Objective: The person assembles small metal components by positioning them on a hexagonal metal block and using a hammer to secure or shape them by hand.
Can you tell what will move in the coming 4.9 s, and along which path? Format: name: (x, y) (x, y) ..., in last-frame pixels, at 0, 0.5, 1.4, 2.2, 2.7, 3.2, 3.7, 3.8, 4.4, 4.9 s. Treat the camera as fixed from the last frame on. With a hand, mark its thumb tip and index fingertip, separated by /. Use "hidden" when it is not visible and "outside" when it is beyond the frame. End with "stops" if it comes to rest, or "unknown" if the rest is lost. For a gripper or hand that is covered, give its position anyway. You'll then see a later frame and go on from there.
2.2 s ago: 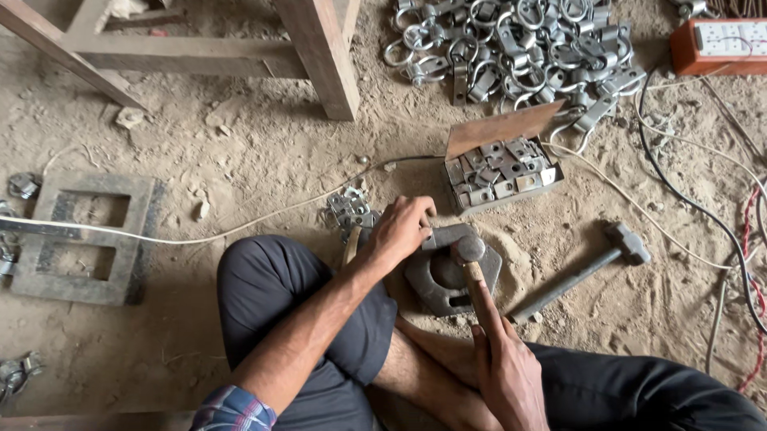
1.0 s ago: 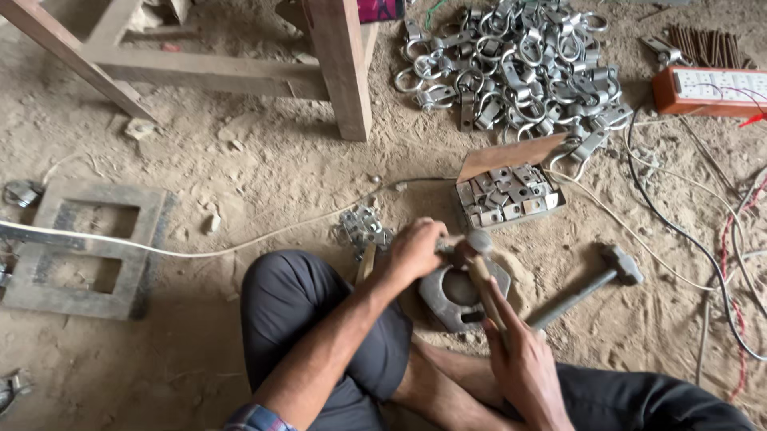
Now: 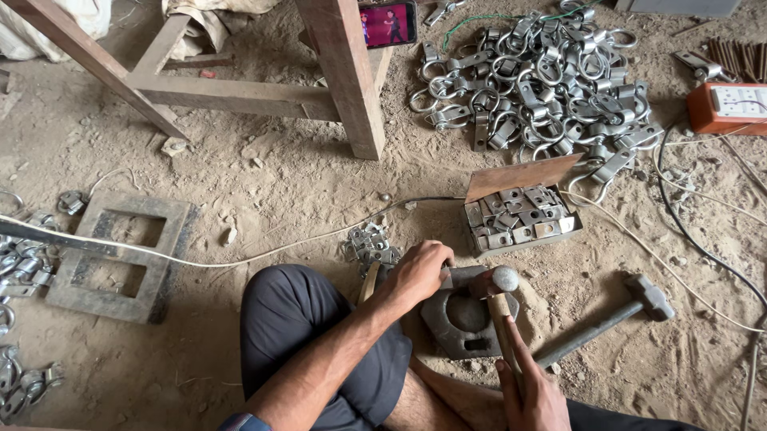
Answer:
small metal plate with hole: (447, 275) (454, 275) (453, 274) (456, 278) stops
left hand: (447, 274)/(448, 262) (456, 274)/(453, 268) (455, 280)/(456, 258) (455, 292)/(450, 267) stops

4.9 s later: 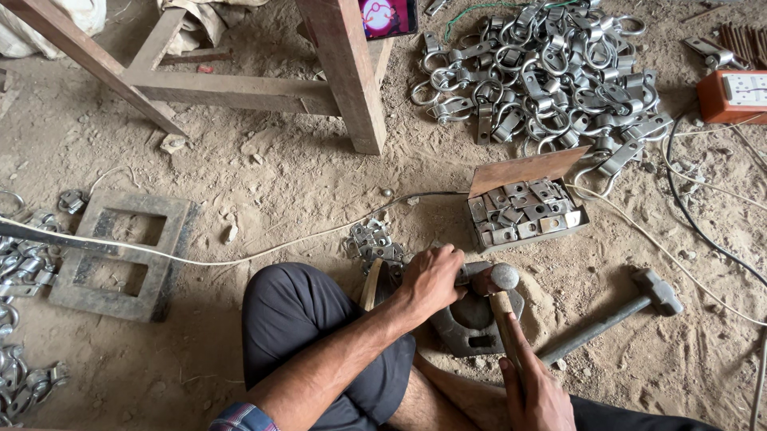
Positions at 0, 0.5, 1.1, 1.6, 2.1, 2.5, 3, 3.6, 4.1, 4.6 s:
wooden-handled hammer: (502, 312) (504, 310) (504, 309) (506, 310) (507, 310) (505, 312) (515, 304) (480, 290) (513, 314) (511, 315)
small metal plate with hole: (461, 277) (463, 274) (464, 272) (465, 273) (467, 274) (464, 275) (461, 269) (460, 266) (460, 263) (522, 220)
left hand: (453, 288)/(452, 256) (450, 282)/(453, 256) (451, 284)/(454, 257) (452, 283)/(454, 254) (452, 283)/(454, 257) (460, 290)/(456, 258) (432, 224)/(430, 220) (453, 261)/(455, 229) (465, 273)/(458, 253) (515, 213)/(514, 211)
right hand: (504, 361)/(514, 311) (505, 359)/(516, 309) (505, 358)/(516, 308) (506, 358)/(516, 308) (506, 358)/(516, 309) (504, 360)/(511, 311) (509, 347)/(524, 305) (479, 337)/(484, 288) (508, 364)/(526, 321) (506, 364)/(522, 316)

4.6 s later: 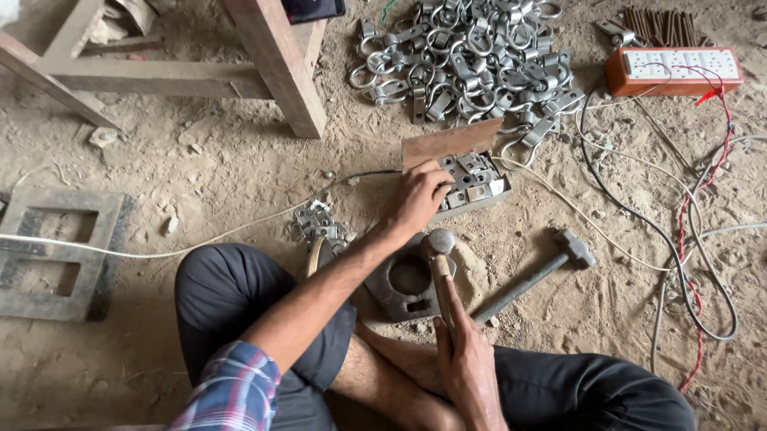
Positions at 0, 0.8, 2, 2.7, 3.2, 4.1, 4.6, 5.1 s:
wooden-handled hammer: (441, 275) (447, 279) (446, 281) (444, 274) (445, 273) (445, 271) (457, 261) (429, 262)
left hand: (448, 185)/(448, 183) (432, 190)/(440, 188) (330, 199)/(331, 202) (406, 239)/(404, 230) (401, 235)/(404, 234) (402, 239)/(402, 232) (357, 200)/(362, 179) (372, 215)/(380, 201)
right hand: (437, 320)/(450, 275) (441, 326)/(455, 276) (442, 325)/(458, 281) (440, 320)/(452, 273) (441, 318)/(455, 275) (442, 317)/(455, 274) (449, 300)/(465, 267) (428, 301)/(440, 259)

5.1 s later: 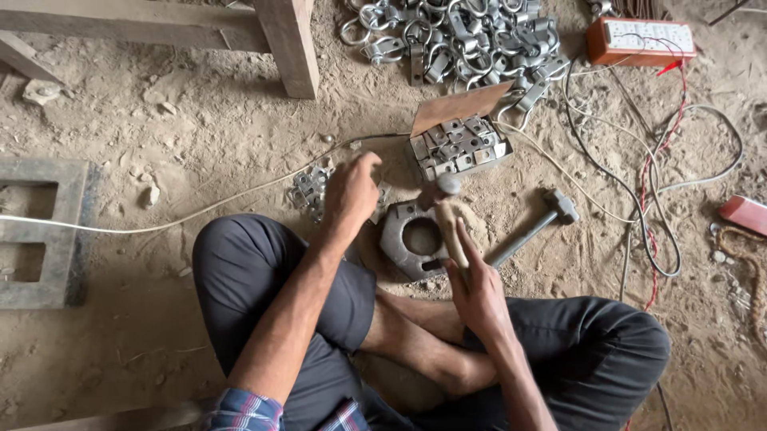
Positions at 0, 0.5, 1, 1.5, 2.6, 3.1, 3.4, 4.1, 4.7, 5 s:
wooden-handled hammer: (447, 220) (456, 240) (457, 240) (458, 241) (468, 226) (433, 219) (434, 212) (461, 229) stops
left hand: (367, 173)/(376, 158) (399, 209)/(406, 195) (408, 216)/(403, 189) (400, 226)/(403, 204) (374, 169)/(382, 159) (363, 158)/(370, 135) (385, 178)/(393, 158) (408, 211)/(405, 190) (411, 218)/(411, 184) (411, 215)/(412, 180)
right hand: (447, 259)/(459, 217) (454, 286)/(463, 240) (455, 287)/(465, 239) (457, 285)/(467, 237) (466, 268)/(479, 229) (434, 265)/(441, 220) (443, 258)/(445, 214) (459, 277)/(470, 231) stops

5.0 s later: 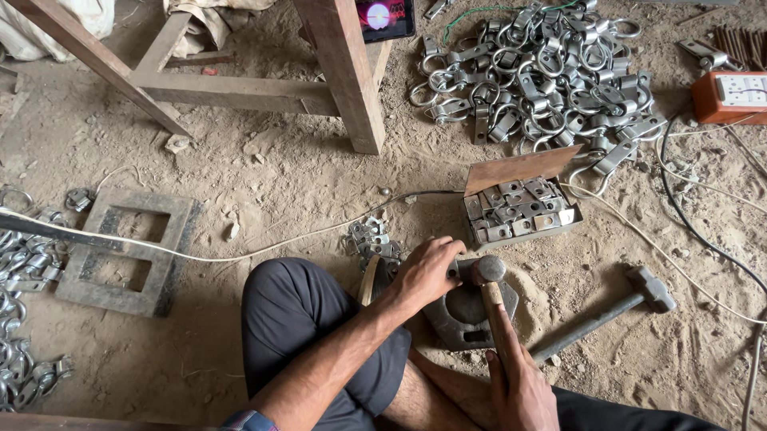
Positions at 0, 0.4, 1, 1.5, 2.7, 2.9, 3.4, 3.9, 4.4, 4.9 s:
small metal plate with hole: (455, 271) (455, 271) (453, 272) (453, 272) (456, 261) (446, 251) (454, 238) (448, 239) (448, 251) (459, 262)
left hand: (457, 281)/(459, 247) (454, 281)/(458, 250) (450, 279)/(456, 245) (450, 277)/(458, 247) (455, 273)/(460, 248) (455, 257)/(452, 242) (459, 244)/(459, 234) (457, 244)/(459, 234) (453, 256)/(457, 245) (453, 265)/(460, 256)

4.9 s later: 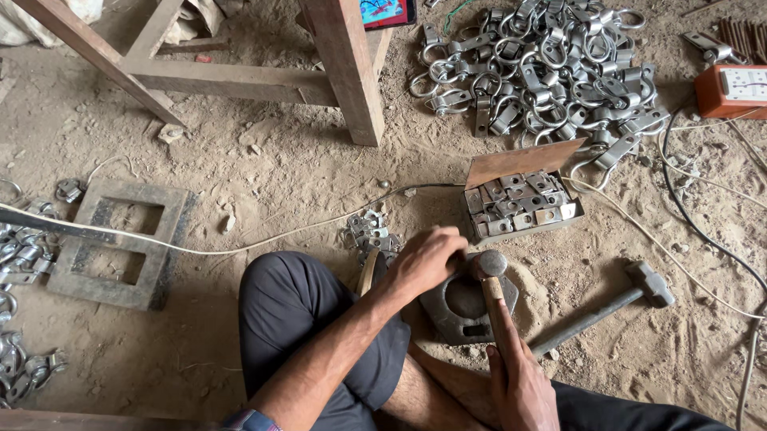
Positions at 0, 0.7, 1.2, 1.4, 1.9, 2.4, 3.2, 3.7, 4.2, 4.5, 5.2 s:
wooden-handled hammer: (494, 297) (495, 298) (494, 296) (494, 297) (496, 298) (496, 297) (496, 298) (501, 290) (481, 276) (488, 287) (505, 296)
left hand: (454, 260)/(461, 251) (455, 271)/(453, 243) (443, 268)/(450, 255) (452, 275)/(451, 243) (453, 280)/(465, 242) (451, 280)/(464, 240) (454, 275)/(461, 244) (432, 226)/(439, 215) (424, 216)/(433, 209) (446, 267)/(449, 245) (475, 216)/(488, 196)
right hand: (492, 350)/(504, 297) (493, 349)/(504, 297) (492, 348)/(504, 297) (492, 349)/(504, 297) (494, 348)/(506, 297) (493, 349)/(505, 297) (492, 351)/(506, 291) (500, 328)/(506, 283) (482, 326)/(489, 276) (493, 335)/(497, 283) (500, 343)/(514, 290)

